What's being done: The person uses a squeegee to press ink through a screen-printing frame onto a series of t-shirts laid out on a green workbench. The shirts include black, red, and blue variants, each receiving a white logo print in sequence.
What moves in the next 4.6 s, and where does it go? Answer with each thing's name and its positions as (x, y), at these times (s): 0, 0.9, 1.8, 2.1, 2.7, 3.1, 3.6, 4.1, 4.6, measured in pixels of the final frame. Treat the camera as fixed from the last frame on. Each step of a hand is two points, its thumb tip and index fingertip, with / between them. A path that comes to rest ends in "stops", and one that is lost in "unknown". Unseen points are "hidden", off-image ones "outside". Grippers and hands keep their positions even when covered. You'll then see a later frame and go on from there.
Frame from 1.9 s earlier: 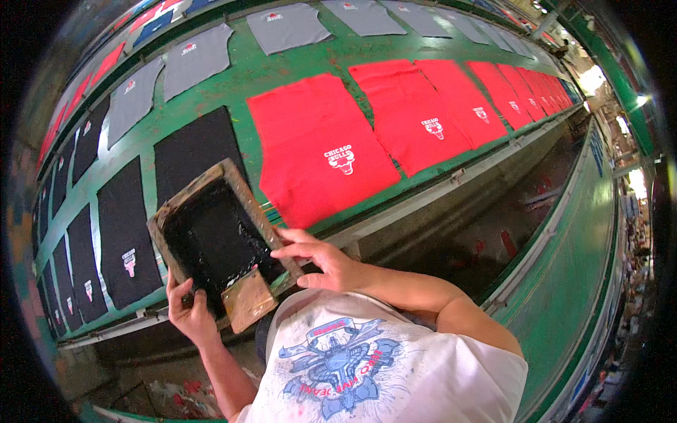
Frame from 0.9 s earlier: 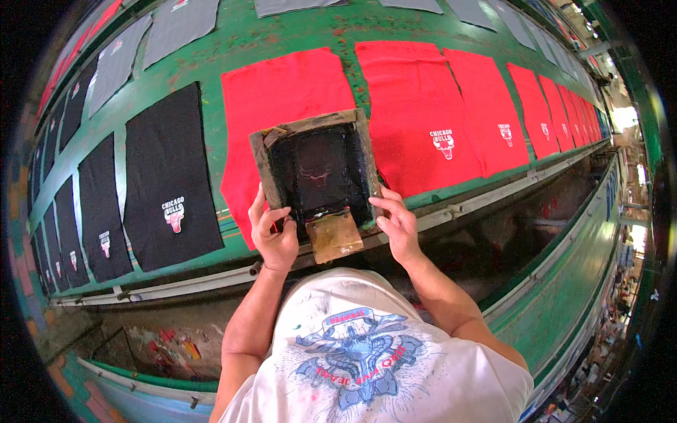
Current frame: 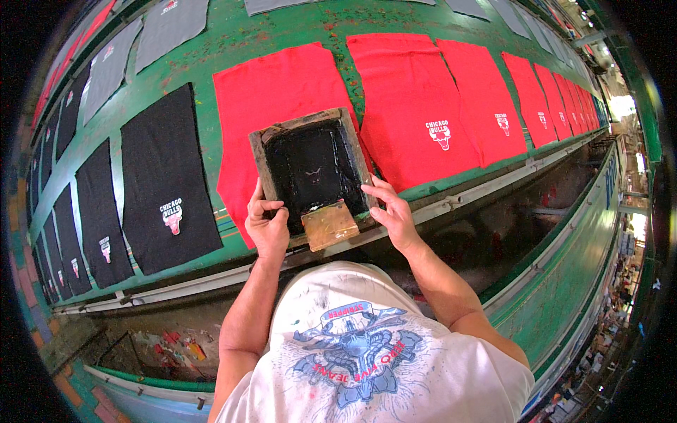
wooden screen-printing frame: (313, 173) (315, 173) (313, 173) (313, 172) (299, 176) (225, 246) (237, 259) (303, 209) (436, 136)
wooden squeegee: (329, 225) (328, 221) (322, 197) (330, 224) (325, 238) (264, 301) (270, 312) (333, 273) (455, 184)
left hand: (281, 208)/(281, 207) (284, 208)/(282, 207) (285, 210)/(283, 208) (282, 208)/(281, 207) (264, 226)/(264, 225) (192, 297)/(197, 298) (214, 299)/(211, 298) (260, 266)/(256, 253) (405, 170)/(411, 162)
right hand: (371, 211)/(364, 187) (343, 230)/(328, 220) (335, 204)/(316, 197) (339, 238)/(324, 223) (363, 232)/(358, 193) (314, 288)/(285, 260) (320, 309)/(293, 276) (388, 267)/(368, 229) (482, 178)/(474, 155)

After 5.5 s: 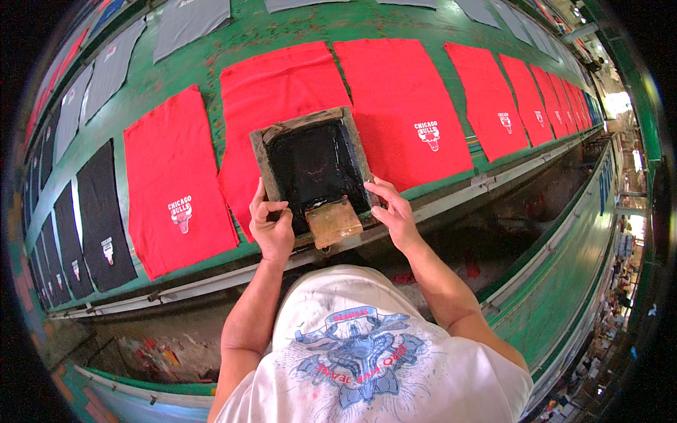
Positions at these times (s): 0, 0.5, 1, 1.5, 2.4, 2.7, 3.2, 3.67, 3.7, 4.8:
wooden squeegee: (333, 223) (332, 222) (331, 221) (328, 212) (319, 187) (314, 190) (308, 142) (310, 147) (311, 153) (330, 222)
left hand: (285, 210)/(285, 207) (283, 208)/(283, 207) (282, 208)/(281, 209) (284, 202)/(277, 186) (279, 215)/(277, 187) (275, 216)/(274, 188) (271, 216)/(272, 189) (274, 217)/(274, 189) (274, 217)/(274, 189) (279, 202)/(279, 182)
right hand: (371, 212)/(367, 185) (369, 212)/(365, 183) (367, 208)/(367, 188) (340, 222)/(324, 211) (326, 188)/(311, 177) (318, 188)/(303, 184) (321, 141)/(301, 136) (323, 148)/(301, 146) (324, 154)/(303, 152) (359, 219)/(361, 188)

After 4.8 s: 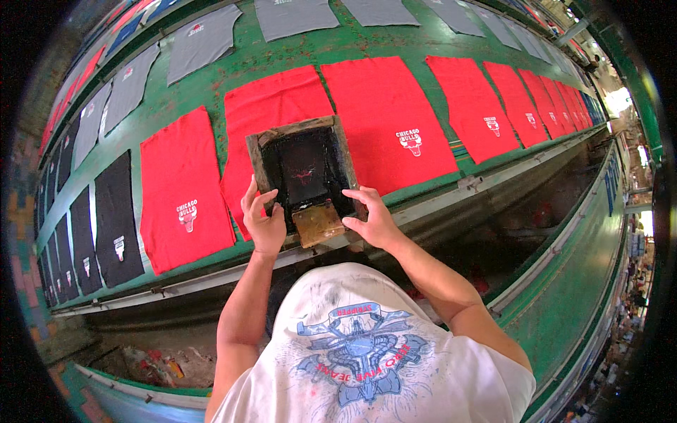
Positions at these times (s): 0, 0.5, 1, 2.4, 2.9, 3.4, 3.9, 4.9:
wooden screen-printing frame: (304, 180) (196, 237) (183, 275) (410, 152) (410, 150) (410, 150) (406, 153) (405, 152)
wooden squeegee: (318, 224) (228, 286) (214, 314) (428, 193) (427, 188) (425, 186) (424, 187) (413, 152)
left hand: (273, 206)/(272, 188) (165, 282)/(171, 276) (179, 315)/(169, 309) (388, 181)/(393, 169) (387, 180)/(389, 171) (383, 180)/(385, 171) (384, 179)/(386, 175) (385, 180)/(387, 177)
right hand: (345, 221)/(346, 192) (277, 279)/(248, 255) (250, 308)/(219, 288) (453, 195)/(448, 173) (455, 190)/(448, 168) (454, 188)/(453, 165) (439, 201)/(432, 184) (428, 154)/(414, 148)

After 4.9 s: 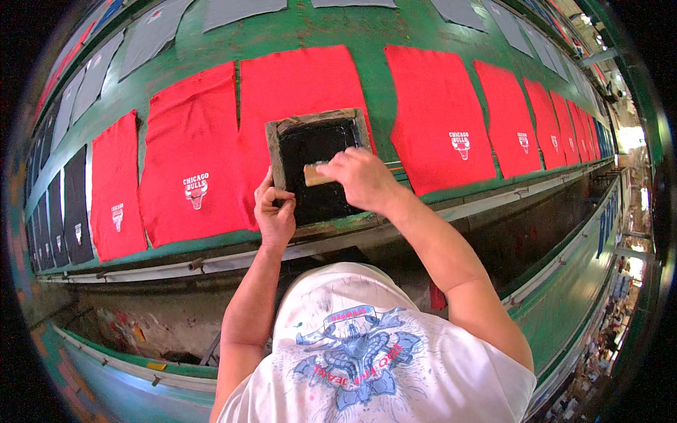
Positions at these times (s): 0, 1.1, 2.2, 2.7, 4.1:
wooden screen-printing frame: (322, 169) (267, 182) (305, 206) (453, 144) (451, 151)
wooden squeegee: (326, 172) (289, 248) (327, 267) (466, 191) (475, 187)
left hand: (291, 200)/(291, 198) (228, 232)/(225, 227) (258, 258)/(253, 243) (422, 174)/(430, 163) (428, 172)/(430, 169)
right hand: (343, 178)/(325, 169) (338, 251)/(328, 214) (383, 257)/(370, 223) (489, 192)/(484, 170) (491, 192)/(494, 176)

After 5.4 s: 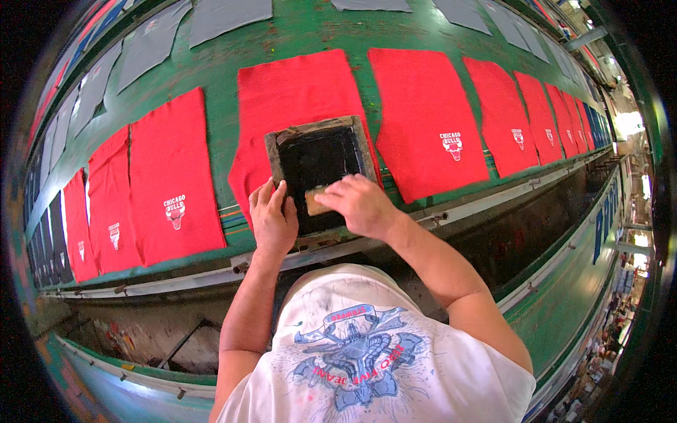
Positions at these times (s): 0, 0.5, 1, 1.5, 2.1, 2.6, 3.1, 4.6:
wooden screen-printing frame: (322, 176) (320, 177) (278, 185) (227, 235) (268, 219) (432, 142) (451, 148) (445, 152)
wooden squeegee: (328, 199) (336, 225) (298, 248) (257, 290) (287, 279) (436, 193) (457, 191) (446, 191)
left hand: (287, 200)/(281, 181) (289, 210)/(286, 187) (238, 232)/(233, 216) (195, 278)/(200, 276) (232, 263)/(227, 252) (390, 174)/(394, 163) (425, 175)/(430, 169) (419, 182)/(417, 162)
right hand: (339, 206)/(321, 198) (356, 222)/(358, 191) (345, 247)/(338, 206) (302, 289)/(280, 256) (339, 277)/(324, 243) (470, 191)/(470, 163) (486, 182)/(483, 163) (480, 177)/(479, 160)

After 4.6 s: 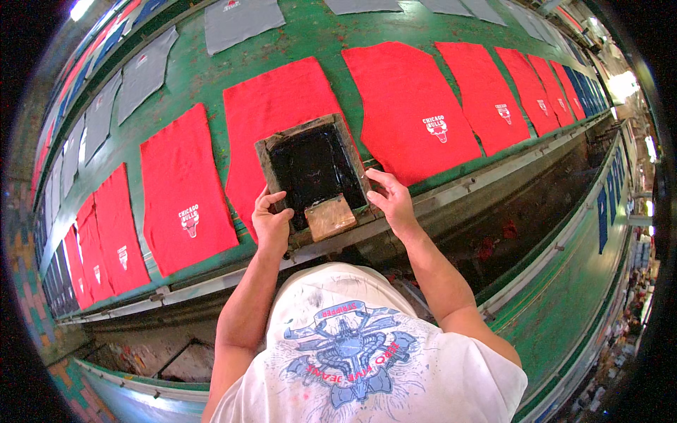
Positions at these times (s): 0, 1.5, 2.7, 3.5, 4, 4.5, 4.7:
wooden screen-printing frame: (315, 176) (313, 182) (314, 177) (413, 126) (434, 134) stops
wooden squeegee: (329, 218) (300, 154) (334, 219) (420, 175) (439, 179) (435, 179) (434, 178)
left hand: (292, 214)/(286, 194) (277, 207)/(256, 193) (284, 204)/(275, 175) (383, 158)/(383, 138) (410, 161)/(412, 149) (409, 162)/(410, 157) (407, 162)/(409, 157)
right hand: (368, 194)/(367, 173) (317, 152)/(298, 149) (356, 203)/(357, 176) (459, 156)/(453, 140) (473, 158)/(467, 146) stops

